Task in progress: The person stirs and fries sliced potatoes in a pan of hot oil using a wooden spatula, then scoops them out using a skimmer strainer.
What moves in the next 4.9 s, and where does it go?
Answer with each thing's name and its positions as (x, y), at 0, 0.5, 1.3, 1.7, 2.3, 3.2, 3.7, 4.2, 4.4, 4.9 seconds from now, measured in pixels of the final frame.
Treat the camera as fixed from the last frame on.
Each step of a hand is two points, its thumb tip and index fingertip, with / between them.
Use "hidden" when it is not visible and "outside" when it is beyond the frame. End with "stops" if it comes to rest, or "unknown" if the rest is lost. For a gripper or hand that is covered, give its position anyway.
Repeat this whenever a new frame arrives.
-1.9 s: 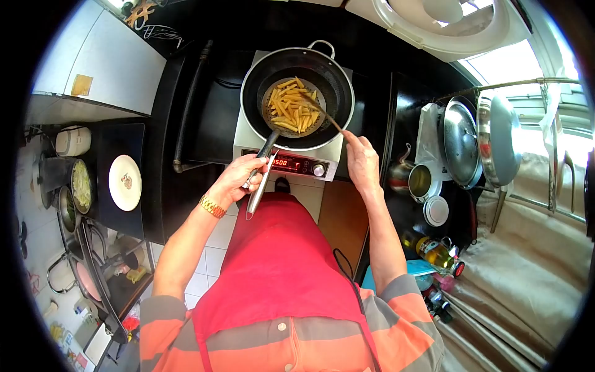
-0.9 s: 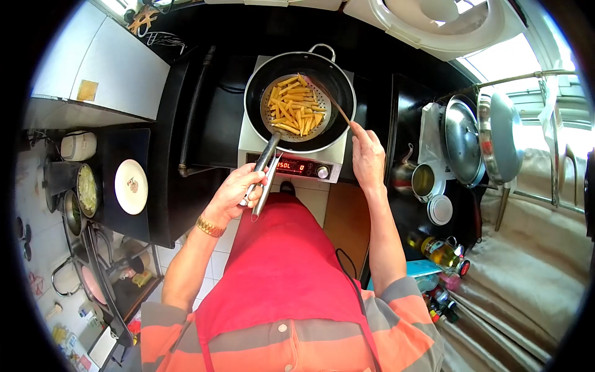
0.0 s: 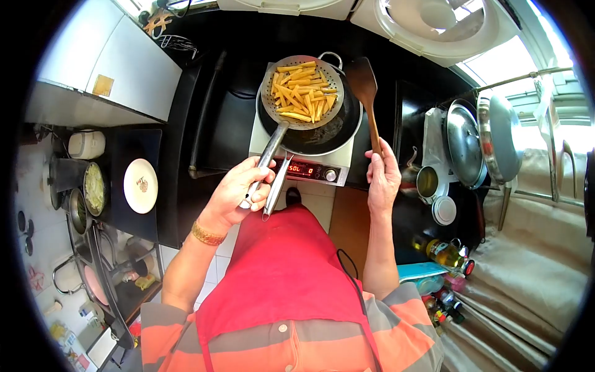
metal skimmer strainer: (294, 105) (299, 111) (298, 118) (302, 111) (305, 113) (303, 115) (305, 100) (309, 95) (309, 95) (306, 107)
wooden spatula: (368, 104) (361, 136) (358, 138) (361, 139) (358, 144) (354, 143) (357, 141) (358, 141) (358, 141) (354, 144)
pile of potato strips: (302, 91) (305, 99) (304, 106) (310, 98) (311, 102) (311, 104) (313, 88) (318, 83) (318, 83) (315, 96)
left hand: (264, 169)/(273, 166) (268, 175)/(276, 169) (264, 185)/(272, 174) (265, 181)/(276, 169) (266, 177)/(278, 169) (268, 184)/(277, 173) (261, 169)/(273, 160) (259, 164)/(274, 155) (258, 164)/(272, 156) (265, 177)/(276, 166)
right hand: (375, 154)/(379, 138) (362, 176)/(365, 162) (358, 179)/(362, 165) (365, 179)/(363, 167) (364, 182)/(362, 170) (358, 181)/(358, 167) stops

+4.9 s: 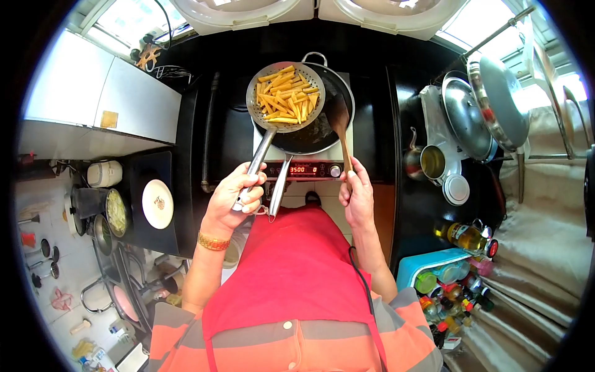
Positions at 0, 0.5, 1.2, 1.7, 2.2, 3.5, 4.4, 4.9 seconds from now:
metal skimmer strainer: (281, 107) (279, 113) (282, 116) (279, 118) (281, 120) (282, 116) (276, 99) (278, 106)
wooden spatula: (342, 135) (346, 133) (308, 139) (310, 138) (307, 141) (345, 130) (355, 130) (349, 128)
pile of potato strips: (286, 95) (284, 99) (287, 103) (285, 105) (285, 108) (286, 105) (282, 85) (283, 93)
left hand: (253, 177)/(263, 166) (255, 183)/(264, 171) (261, 183)/(269, 172) (261, 184)/(268, 174) (263, 186)/(270, 176) (262, 182)/(269, 173) (248, 168)/(259, 158) (251, 170)/(262, 161)
right hand: (352, 172)/(350, 158) (355, 171)/(354, 157) (343, 171)/(338, 158) (345, 175)/(342, 160) (341, 178)/(338, 163) (363, 172)/(358, 158) (368, 171)/(363, 157) (363, 168)/(358, 155)

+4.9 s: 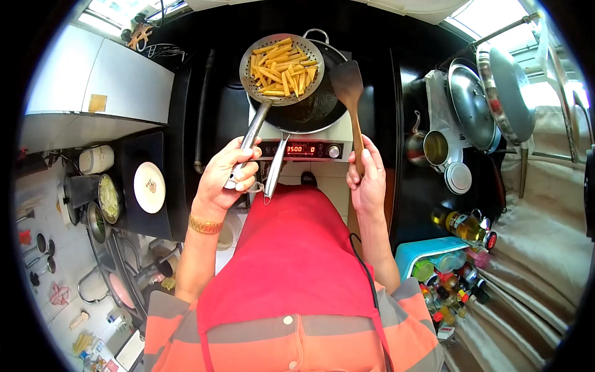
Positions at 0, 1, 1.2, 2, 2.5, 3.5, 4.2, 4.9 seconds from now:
metal skimmer strainer: (277, 81) (274, 83) (274, 83) (276, 87) (281, 93) (282, 94) (278, 96) (278, 97)
wooden spatula: (352, 108) (348, 112) (346, 112) (346, 113) (321, 89) (312, 112) (310, 96) (322, 86)
pile of potato strips: (283, 68) (279, 69) (279, 70) (280, 74) (286, 82) (284, 80) (282, 84) (283, 89)
left hand: (246, 150)/(258, 140) (245, 154)/(256, 143) (247, 157)/(258, 145) (257, 161)/(262, 149) (262, 166)/(268, 155) (264, 167)/(272, 157) (265, 167)/(270, 157) (265, 167)/(268, 159)
right hand: (367, 151)/(361, 136) (362, 154)/(358, 139) (361, 154)/(357, 138) (357, 150)/(354, 138) (340, 125)/(339, 110) (345, 144)/(341, 133) (341, 124)/(337, 111) (354, 123)/(352, 109)

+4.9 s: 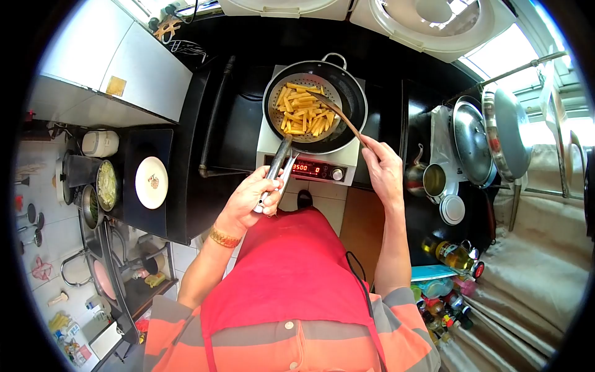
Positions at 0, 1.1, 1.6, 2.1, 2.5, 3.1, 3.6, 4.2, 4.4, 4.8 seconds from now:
wooden spatula: (339, 113) (343, 124) (342, 129) (345, 131) (334, 138) (332, 139) (329, 135) (329, 134) (327, 133) (320, 128)
right hand: (364, 151)/(364, 137) (363, 161)/(362, 151) (366, 164)/(362, 154) (372, 163)/(367, 153) (366, 169)/(359, 160) (361, 170)/(355, 161) (354, 167)/(348, 157) (353, 167)/(348, 157) (350, 169)/(346, 158) (348, 164)/(345, 151)

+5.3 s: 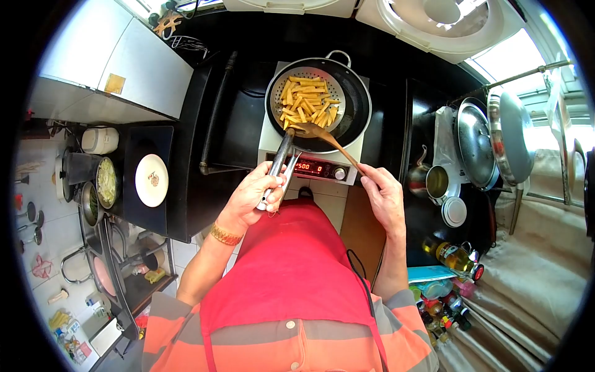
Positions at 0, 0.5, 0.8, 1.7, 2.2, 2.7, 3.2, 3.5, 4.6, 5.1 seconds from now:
metal skimmer strainer: (302, 111) (303, 111) (304, 111) (306, 111) (295, 109) (282, 100) stops
wooden spatula: (327, 138) (336, 137) (338, 138) (332, 142) (360, 134) (358, 128) (368, 131) (364, 132) (352, 134) (338, 129)
pile of potato strips: (307, 101) (304, 101) (305, 100) (308, 99) (301, 101) (288, 91) stops
single potato strip: hidden hidden hidden (301, 121) (333, 104) (325, 113) (325, 113) (325, 113) (325, 113) (313, 120)
right hand: (362, 179)/(360, 166) (363, 170)/(357, 161) (367, 169)/(360, 160) (363, 167)/(353, 160) (386, 166)/(377, 158) (371, 154)/(368, 146) (382, 169)/(378, 157) unknown

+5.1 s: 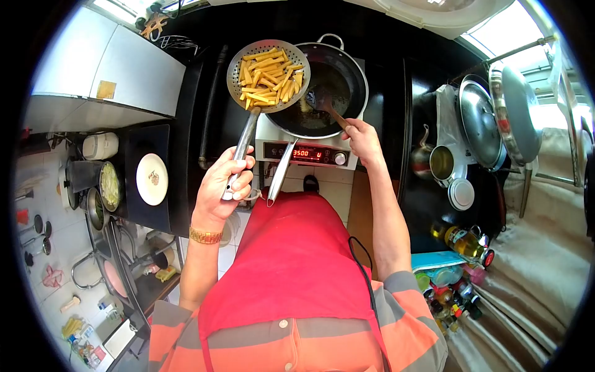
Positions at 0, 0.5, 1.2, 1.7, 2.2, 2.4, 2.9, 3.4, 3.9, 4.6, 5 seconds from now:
wooden spatula: (333, 113) (337, 112) (330, 112) (340, 113) (315, 121) (338, 116) (341, 115) (325, 120) (331, 123) (333, 123) (337, 121)
single potato strip: (304, 104) (300, 106) (300, 105) (306, 107) (308, 109) (308, 109) (306, 109) (299, 117) (303, 125) (305, 126) (301, 120)
right hand: (350, 126)/(347, 119) (352, 130)/(350, 122) (343, 130)/(342, 120) (358, 138)/(357, 128) (336, 141)/(331, 135) (353, 138)/(349, 130) (359, 139)/(358, 130) (343, 130)/(340, 123) (357, 136)/(352, 131) (364, 134)/(357, 130) (369, 135)/(363, 128)

